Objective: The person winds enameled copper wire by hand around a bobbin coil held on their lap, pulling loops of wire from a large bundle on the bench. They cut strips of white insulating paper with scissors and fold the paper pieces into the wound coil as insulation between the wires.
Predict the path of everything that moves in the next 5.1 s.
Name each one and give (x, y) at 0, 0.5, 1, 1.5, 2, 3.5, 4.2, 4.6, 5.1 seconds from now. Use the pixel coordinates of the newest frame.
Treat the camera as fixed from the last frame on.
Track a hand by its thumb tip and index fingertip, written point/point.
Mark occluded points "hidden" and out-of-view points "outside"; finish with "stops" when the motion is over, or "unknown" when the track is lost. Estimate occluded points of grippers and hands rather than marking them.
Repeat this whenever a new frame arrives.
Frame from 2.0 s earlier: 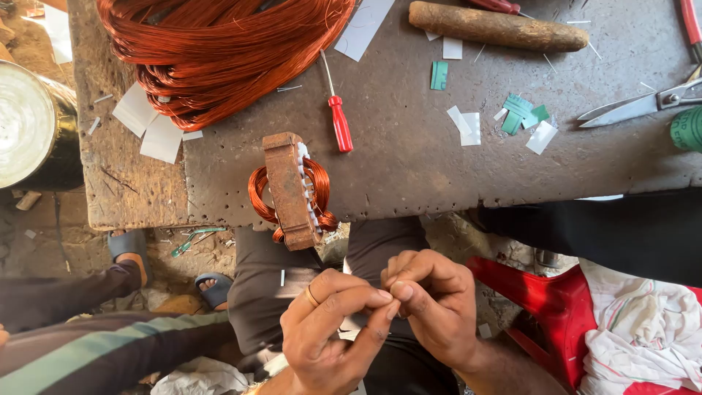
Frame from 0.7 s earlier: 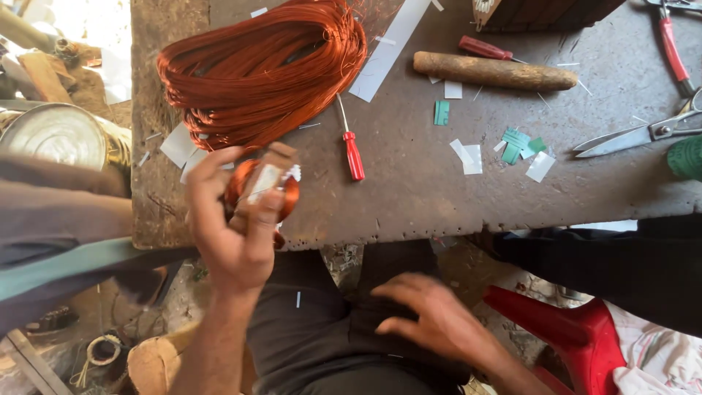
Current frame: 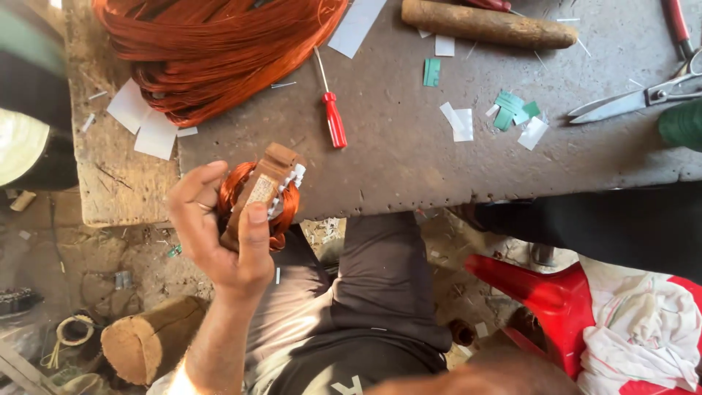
small copper wire loop: hidden hidden hidden hidden hidden hidden outside outside (466, 241)
left hand: (254, 206)/(213, 174) (294, 245)/(242, 202) outside (288, 250)/(259, 247) (268, 229)/(275, 226) unknown
right hand: outside/(185, 325) (384, 246)/(421, 212) (387, 233)/(418, 200) (392, 229)/(418, 219) (429, 181)/(419, 183) outside/(396, 5) (387, 153)/(400, 171) (387, 150)/(391, 163) (499, 238)/(504, 170)

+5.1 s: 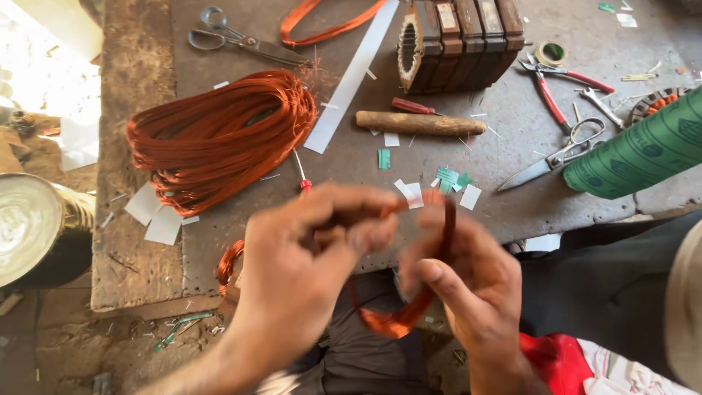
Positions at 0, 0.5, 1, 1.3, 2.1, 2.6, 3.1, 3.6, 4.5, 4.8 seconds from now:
small copper wire loop: (404, 267) (395, 289) (383, 305) (388, 310) (373, 310) (360, 330) (354, 356) (333, 337) (314, 322) (320, 313)
left hand: (380, 230)/(388, 208) (381, 277)/(385, 264) (350, 270)/(360, 256) (352, 274)/(363, 261) (351, 290)/(358, 281) (326, 332)/(336, 341) (254, 378)/(264, 387) (230, 352)/(245, 371) (248, 314)/(276, 325) (308, 337)/(314, 333)
right hand: (429, 263)/(429, 216) (412, 285)/(401, 269) (399, 296)/(405, 244) (408, 295)/(412, 249) (404, 287)/(421, 231) (387, 331)/(380, 316) (471, 351)/(463, 352) (440, 300)/(435, 326) (308, 357)/(306, 340) (327, 347)/(323, 336)

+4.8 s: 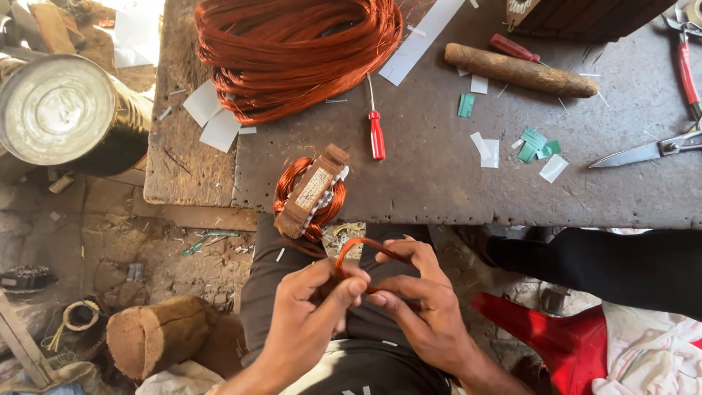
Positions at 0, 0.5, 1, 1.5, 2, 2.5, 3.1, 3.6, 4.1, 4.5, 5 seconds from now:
small copper wire loop: (373, 266) (413, 285) (472, 286) (443, 267) (404, 232) (394, 227) stops
left hand: (358, 286)/(362, 283) (326, 263)/(333, 250) (181, 170)/(197, 168) (257, 167)/(262, 157) (313, 185)/(321, 190) (295, 186)/(298, 186) (272, 184)/(277, 182) (285, 178)/(290, 172) (286, 174)/(296, 166) (275, 182)/(274, 178) (263, 162)/(262, 162)
right hand: (375, 300)/(372, 288) (395, 311)/(397, 300) (450, 299)/(458, 293) (417, 279)/(427, 271) (375, 247)/(383, 237) (365, 245)/(372, 236) (358, 243)/(365, 234) (369, 248)/(375, 238) (363, 246)/(369, 236) (361, 244)/(368, 235) (358, 242)/(365, 234)

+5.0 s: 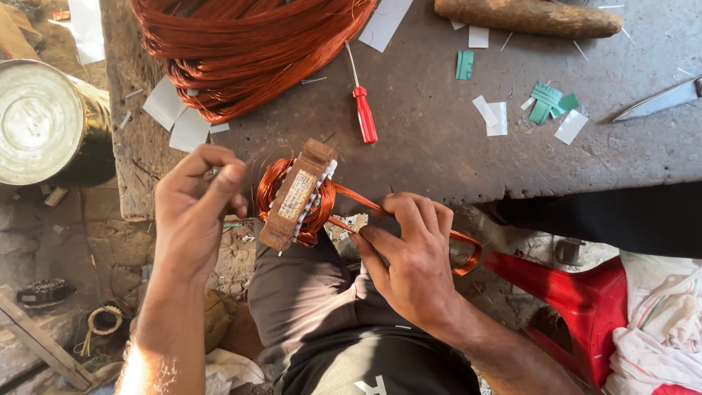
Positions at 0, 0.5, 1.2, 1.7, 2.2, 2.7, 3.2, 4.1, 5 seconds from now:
small copper wire loop: (389, 223) (360, 202) (343, 201) (344, 201) (338, 222) (337, 224) (340, 227) (357, 219) (357, 219)
long white insulating paper strip: (387, 22) (387, 22) (387, 22) (387, 22) (387, 22) (387, 22) (387, 22) (387, 22) (490, 144)
left hand: (240, 168)/(240, 167) (251, 190)/(258, 181) (283, 190)/(286, 186) (281, 192)/(284, 180) (281, 194)/(282, 166) (277, 193)/(287, 169) (290, 183)/(290, 174) (229, 144)/(209, 134) (446, 314)/(441, 302)
right hand: (356, 242)/(362, 233) (333, 230)/(342, 218) (328, 231)/(329, 214) (328, 230)/(328, 214) (351, 213)/(340, 197) (350, 213)/(338, 196) (352, 209)/(342, 198) (395, 147)/(387, 132) (495, 235)/(505, 221)

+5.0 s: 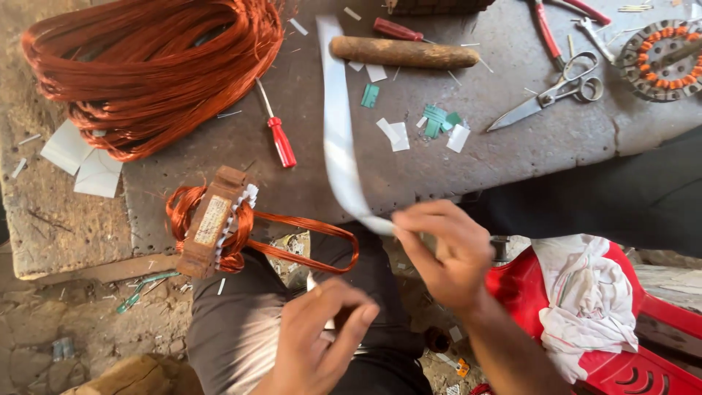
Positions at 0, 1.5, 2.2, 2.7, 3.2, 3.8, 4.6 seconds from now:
long white insulating paper strip: (340, 148) (343, 162) (334, 169) (330, 148) (324, 151) (320, 151) (345, 169)
large metal scissors: (545, 100) (559, 99) (485, 261) (380, 315) (377, 315) (377, 313) (380, 304)
left hand: (370, 310)/(363, 300) (378, 290)/(369, 221) (365, 283)/(358, 235) (364, 267)/(356, 208) (360, 267)/(351, 206) (360, 267)/(351, 209) (371, 287)/(364, 229)
right hand: (399, 231)/(402, 217) (605, 125)/(596, 100) (446, 284)/(447, 286) (357, 371)/(368, 347) (352, 365)/(367, 344) (354, 362)/(372, 346) (352, 349)/(370, 334)

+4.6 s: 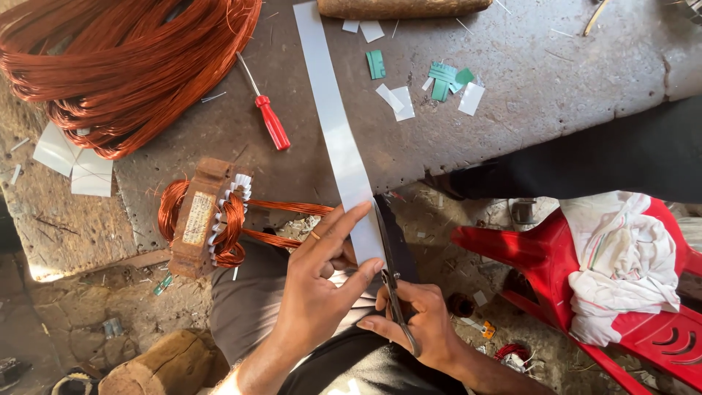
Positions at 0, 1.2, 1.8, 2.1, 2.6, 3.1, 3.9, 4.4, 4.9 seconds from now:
long white insulating paper strip: (340, 140) (361, 172) (351, 168) (335, 163) (330, 155) (344, 170) (361, 201) (370, 212) (348, 198)
large metal scissors: (391, 281) (399, 275) (400, 274) (466, 259) (391, 292) (390, 281) (392, 270) (395, 263) (440, 253)
left hand: (378, 265)/(366, 205) (385, 271)/(374, 197) (369, 248)/(360, 189) (359, 235)/(345, 177) (354, 233)/(339, 168) (365, 246)/(353, 181) (385, 278)/(368, 200) (393, 293)/(376, 205) (377, 268)/(339, 189)
right hand: (365, 326)/(383, 310) (366, 322)/(378, 299) (372, 317)/(380, 300) (413, 293)/(413, 277) (374, 351)/(383, 333) (363, 335)/(374, 318) (360, 323)/(366, 294) (369, 315)/(372, 291) (404, 306)/(390, 279)

